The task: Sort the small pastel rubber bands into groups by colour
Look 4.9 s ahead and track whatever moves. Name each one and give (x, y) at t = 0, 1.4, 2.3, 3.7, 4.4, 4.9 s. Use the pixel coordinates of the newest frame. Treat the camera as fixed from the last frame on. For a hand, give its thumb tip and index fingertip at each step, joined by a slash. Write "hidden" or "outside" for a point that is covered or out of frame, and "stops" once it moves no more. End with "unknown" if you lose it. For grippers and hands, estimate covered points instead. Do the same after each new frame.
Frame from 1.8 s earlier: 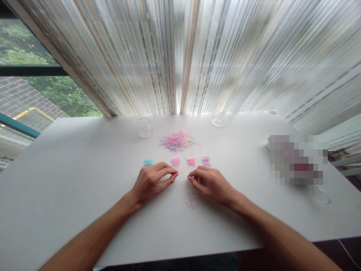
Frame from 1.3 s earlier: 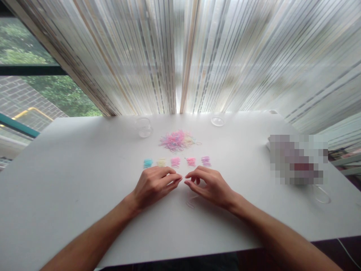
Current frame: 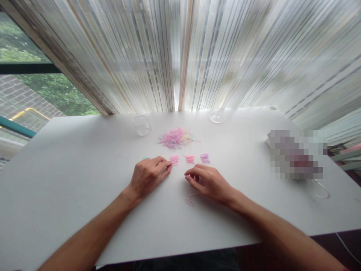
lilac-pink rubber band: (192, 195) (190, 194) (186, 188) (188, 157) (185, 170) (185, 174)
left hand: (168, 164)/(170, 166) (174, 165)/(172, 167) (181, 187)/(184, 188) (184, 157)/(184, 158) (178, 172)/(180, 174) (180, 175)/(183, 178)
right hand: (188, 177)/(185, 179) (201, 196)/(199, 198) (190, 192)/(190, 191) (192, 156)/(192, 160) (192, 172)/(190, 174) (189, 174)/(188, 177)

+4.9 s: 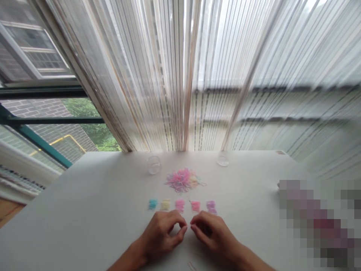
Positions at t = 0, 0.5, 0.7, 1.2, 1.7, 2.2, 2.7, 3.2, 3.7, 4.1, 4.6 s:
lilac-pink rubber band: (189, 225) (189, 225) (188, 225) (188, 222) (188, 221) (179, 208) (179, 208) (179, 209) (178, 204) hidden hidden
pale yellow rubber band: (196, 253) (196, 253) (196, 253) (196, 253) (196, 253) (196, 253) (196, 253) (196, 253) (196, 253) (196, 253) (195, 243)
left hand: (184, 226)/(186, 230) (185, 226)/(188, 228) (184, 226)/(187, 227) (184, 223)/(186, 223) (183, 223)/(185, 224) (173, 209)/(176, 210) (174, 209)/(176, 210) (174, 209)/(176, 211) (172, 206)/(176, 205) (185, 238)/(188, 241) (188, 246)/(192, 244)
right hand: (193, 226)/(192, 228) (193, 225)/(192, 231) (192, 227)/(191, 229) (194, 225)/(193, 229) (193, 225)/(193, 229) (194, 227)/(193, 231) (195, 228)/(192, 232) (194, 229)/(191, 233) (196, 229)/(193, 234) (207, 257)/(205, 257) (202, 243)/(199, 247)

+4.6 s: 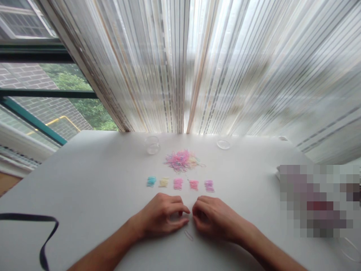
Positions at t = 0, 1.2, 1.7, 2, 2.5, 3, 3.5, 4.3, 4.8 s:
pale yellow rubber band: (192, 216) (189, 208) (188, 205) (189, 208) (189, 207) (189, 207) (188, 207) stops
left hand: (185, 218)/(189, 217) (183, 207)/(187, 208) (181, 205)/(185, 207) (182, 206)/(186, 209) (182, 207)/(187, 209) (182, 207)/(186, 209) (182, 207)/(186, 209) (183, 206)/(187, 207) (180, 204)/(183, 208)
right hand: (199, 216)/(196, 219) (194, 209)/(194, 212) (194, 209)/(194, 210) (194, 208)/(193, 211) (195, 208)/(194, 211) (195, 208)/(194, 211) (193, 210)/(192, 210) (194, 207)/(192, 210) (194, 207)/(193, 210)

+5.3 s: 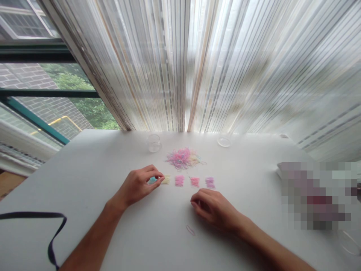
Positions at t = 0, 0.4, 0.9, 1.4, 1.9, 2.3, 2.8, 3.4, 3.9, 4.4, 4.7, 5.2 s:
coral pink rubber band: (190, 230) (190, 230) (190, 230) (190, 230) (189, 217) (190, 211) (189, 207) (188, 207) (188, 204) stops
left hand: (161, 177)/(162, 179) (160, 180)/(161, 182) (166, 182)/(168, 183) (182, 210)/(185, 210) (184, 214)/(186, 216) (184, 212)/(188, 210) (183, 206)/(186, 209) (184, 208)/(186, 210) (181, 205)/(185, 207) stops
right hand: (195, 203)/(193, 207) (195, 204)/(193, 208) (195, 216)/(193, 217) (197, 219)/(196, 223) (195, 218)/(193, 217) (197, 213)/(194, 216) (197, 209)/(195, 212) (194, 208)/(193, 210) (195, 205)/(194, 209) (192, 208)/(192, 207) (193, 206)/(194, 211) (195, 205)/(193, 209)

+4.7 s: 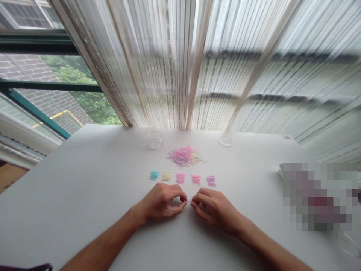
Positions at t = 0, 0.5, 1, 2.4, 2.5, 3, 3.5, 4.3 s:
coral pink rubber band: (189, 202) (189, 200) (189, 200) (189, 199) (189, 199) (189, 199) (180, 189) (159, 170)
left hand: (182, 202)/(185, 204) (181, 200)/(185, 203) (181, 200)/(185, 201) (182, 199)/(186, 200) (181, 199)/(185, 201) (181, 199)/(185, 201) (175, 191)/(177, 193) (157, 170)/(156, 172)

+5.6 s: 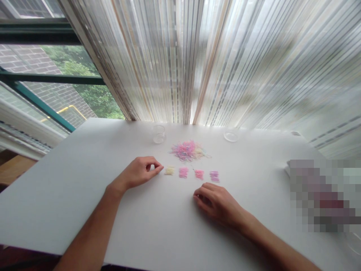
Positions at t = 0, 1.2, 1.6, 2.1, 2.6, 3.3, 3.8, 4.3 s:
coral pink rubber band: (164, 167) (193, 190) (193, 191) (193, 189) (193, 189) (157, 164) (194, 179) (199, 177)
left hand: (162, 168)/(160, 172) (189, 191)/(190, 192) (188, 190)/(190, 192) (186, 189)/(190, 190) (185, 190)/(189, 193) (156, 165)/(154, 166) (191, 180)/(193, 182) (194, 178)/(196, 178)
right hand: (197, 197)/(196, 201) (197, 191)/(196, 193) (197, 192)/(195, 193) (199, 191)/(198, 193) (200, 191)/(198, 194) (200, 190)/(198, 192) (207, 184)/(205, 188) (209, 182)/(209, 188)

